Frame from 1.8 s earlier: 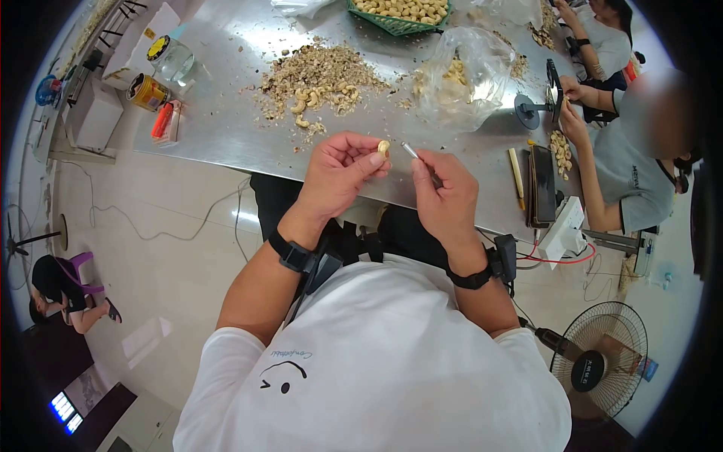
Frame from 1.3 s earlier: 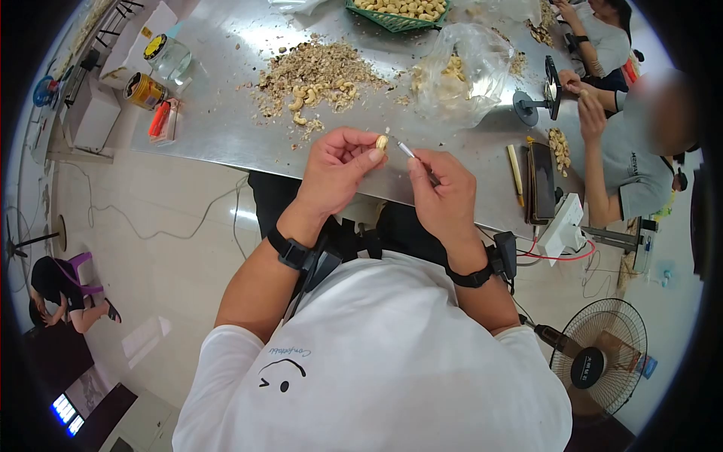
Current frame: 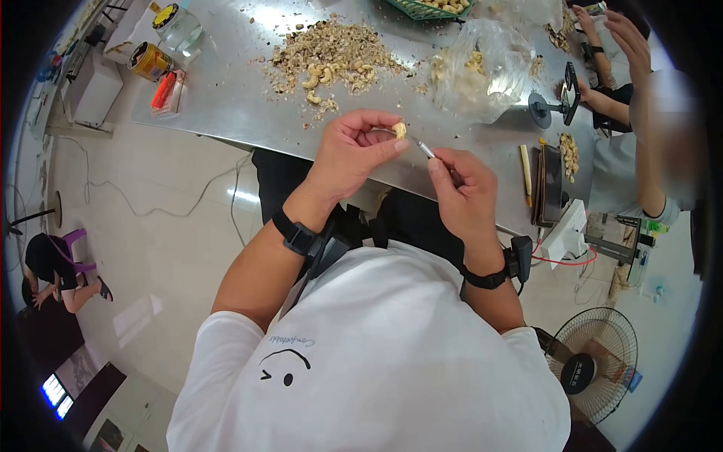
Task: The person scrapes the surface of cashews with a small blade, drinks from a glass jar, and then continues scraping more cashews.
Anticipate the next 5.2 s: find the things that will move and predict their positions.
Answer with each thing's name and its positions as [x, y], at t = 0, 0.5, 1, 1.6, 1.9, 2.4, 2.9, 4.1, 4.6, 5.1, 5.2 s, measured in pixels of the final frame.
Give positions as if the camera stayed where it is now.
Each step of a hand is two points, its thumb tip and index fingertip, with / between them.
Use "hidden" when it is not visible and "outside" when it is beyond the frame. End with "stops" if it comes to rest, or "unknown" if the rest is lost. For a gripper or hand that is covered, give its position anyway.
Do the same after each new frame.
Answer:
small silver craft knife: [428, 151] [426, 155] [434, 151] [432, 150] [428, 147] [448, 143] [445, 161] [445, 147] [446, 147] [419, 145] [414, 142]
pale cashew: [400, 130] [398, 132] [402, 137] [401, 135] [403, 136] [424, 121] [401, 9] hidden hidden hidden hidden
left hand: [399, 145]/[398, 119] [400, 148]/[395, 121] [402, 151]/[398, 128] [402, 149]/[398, 126] [404, 148]/[401, 123] [427, 137]/[423, 111] [408, 22]/[399, 7] [363, 66]/[378, 59] [367, 63]/[374, 56] [370, 123]/[377, 109] [370, 126]/[377, 108]
right hand: [434, 163]/[434, 155] [432, 168]/[432, 160] [436, 166]/[437, 157] [436, 163]/[437, 155] [431, 159]/[429, 151] [449, 159]/[440, 152] [446, 171]/[442, 165] [445, 158]/[439, 151] [445, 158]/[439, 152] [422, 156]/[418, 152] [418, 154]/[416, 152]

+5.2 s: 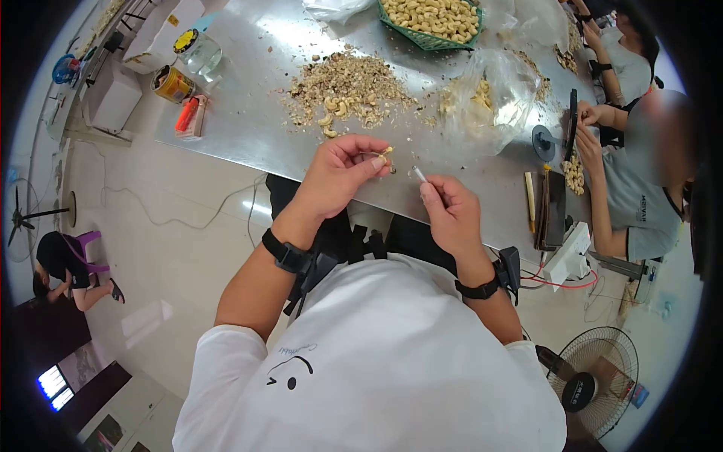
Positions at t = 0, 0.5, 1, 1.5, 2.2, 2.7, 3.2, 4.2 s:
left hand: [381, 162]/[387, 145] [387, 170]/[393, 147] [391, 173]/[397, 148] stops

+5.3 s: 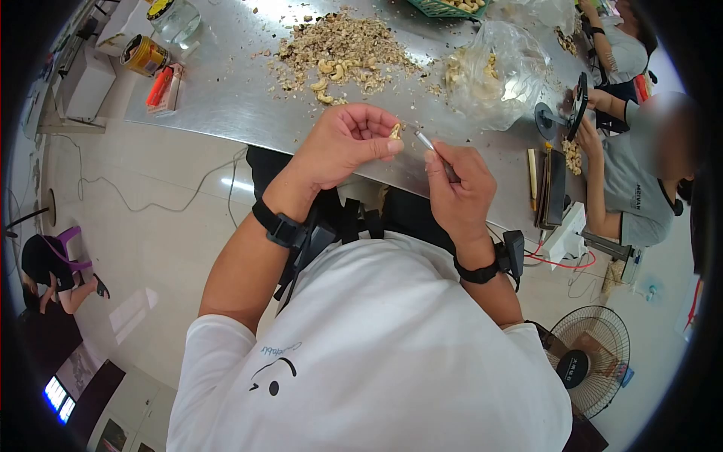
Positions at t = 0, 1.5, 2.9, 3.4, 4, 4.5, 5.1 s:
small silver craft knife: [428, 144] [419, 142] [417, 146] [425, 140] [414, 150] [420, 140] [413, 143]
left hand: [395, 146]/[398, 126] [382, 123]/[394, 109] [392, 138]/[391, 114] [387, 138]/[389, 117] [386, 138]/[387, 117] stops
right hand: [430, 156]/[435, 146] [424, 154]/[422, 151] [422, 158]/[424, 152] [426, 155]/[431, 147] [420, 162]/[418, 158] [424, 154]/[424, 149] [419, 154]/[418, 149]

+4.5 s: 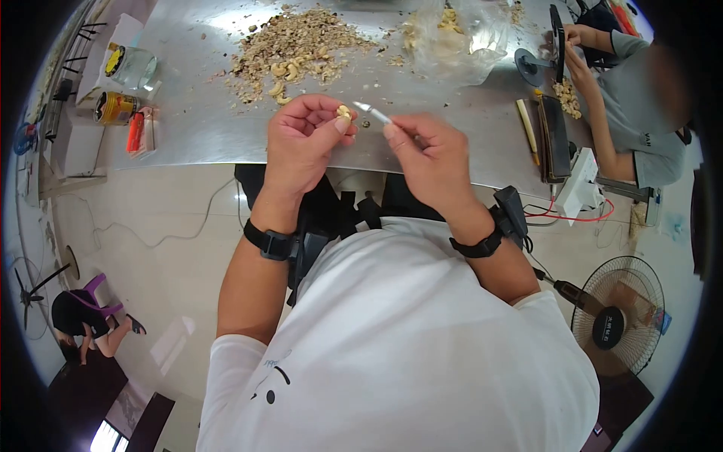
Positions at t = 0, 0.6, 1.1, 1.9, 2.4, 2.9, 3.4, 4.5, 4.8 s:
small silver craft knife: [383, 118] [378, 122] [375, 126] [370, 127] [382, 118] [383, 126] [381, 132] [382, 133] [390, 132]
left hand: [340, 121]/[338, 104] [340, 122]/[341, 104] [342, 123]/[340, 103] [334, 121]/[333, 102] [341, 125]/[336, 104] [354, 134]/[346, 106] [357, 136]/[342, 112] [352, 138]/[340, 112] [349, 141]/[344, 115]
right hand: [390, 131]/[391, 126] [387, 132]/[386, 127] [383, 138]/[382, 135] [378, 140]/[376, 135] [389, 132]/[387, 123] [391, 138]/[388, 129] [390, 143]/[387, 139] [391, 146]/[389, 137] [398, 145]/[395, 138]

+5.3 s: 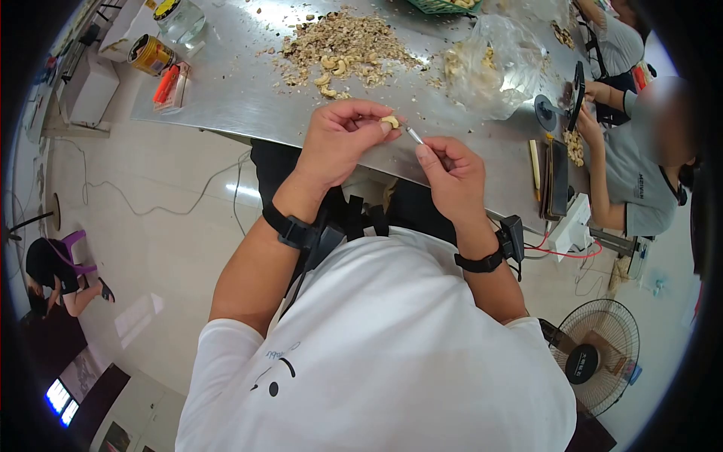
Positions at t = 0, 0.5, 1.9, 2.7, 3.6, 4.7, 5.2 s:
small silver craft knife: [417, 137] [419, 138] [421, 104] [447, 145] [451, 146] [447, 126] [446, 124]
pale cashew piece: hidden hidden hidden hidden [353, 97] [425, 133] [424, 135]
left hand: [383, 125]/[391, 109] [387, 124]/[393, 111] [379, 131]/[380, 116] [329, 93]/[332, 81] [378, 90]/[383, 78] [425, 146]/[432, 127] [422, 145]/[429, 128]
right hand: [421, 150]/[419, 143] [424, 151]/[424, 145] [415, 108]/[415, 108] [433, 151]/[433, 140] [437, 151]/[435, 140] [433, 139]/[428, 132] [434, 142]/[423, 135]

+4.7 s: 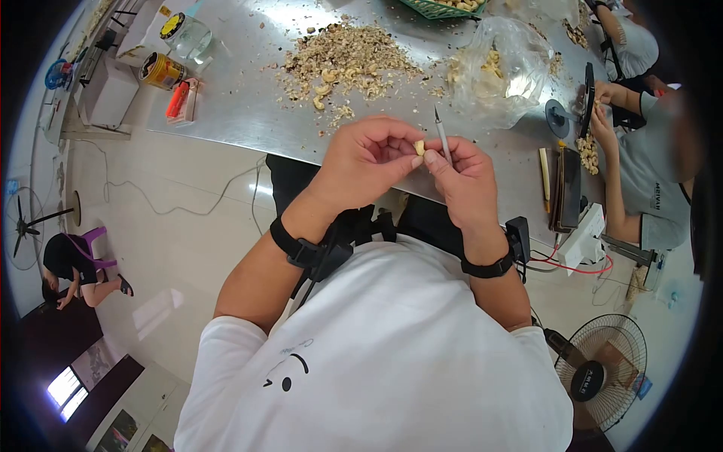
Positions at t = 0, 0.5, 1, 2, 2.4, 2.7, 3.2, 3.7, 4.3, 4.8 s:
small silver craft knife: [443, 139] [441, 137] [439, 105] [442, 147] [445, 149] [440, 143] [455, 138] [452, 143] [439, 149] [440, 146]
pale cashew piece: [419, 147] [418, 149] [423, 110] hidden hidden hidden hidden hidden hidden hidden
left hand: [418, 161]/[425, 141] [416, 160]/[422, 142] [333, 118]/[359, 110] [333, 89]/[331, 76] [370, 102]/[374, 90] [410, 150]/[413, 141] [411, 156]/[413, 145] [410, 156]/[413, 147] [411, 163]/[415, 152] [411, 163]/[415, 154]
right hand: [429, 153]/[424, 145] [429, 156]/[419, 149] [424, 114]/[421, 121] [435, 157]/[434, 146] [436, 156]/[435, 147] [438, 152]/[431, 150] [452, 143]/[444, 145] [439, 152]/[443, 154] [425, 161]/[434, 165] [426, 157]/[426, 155]

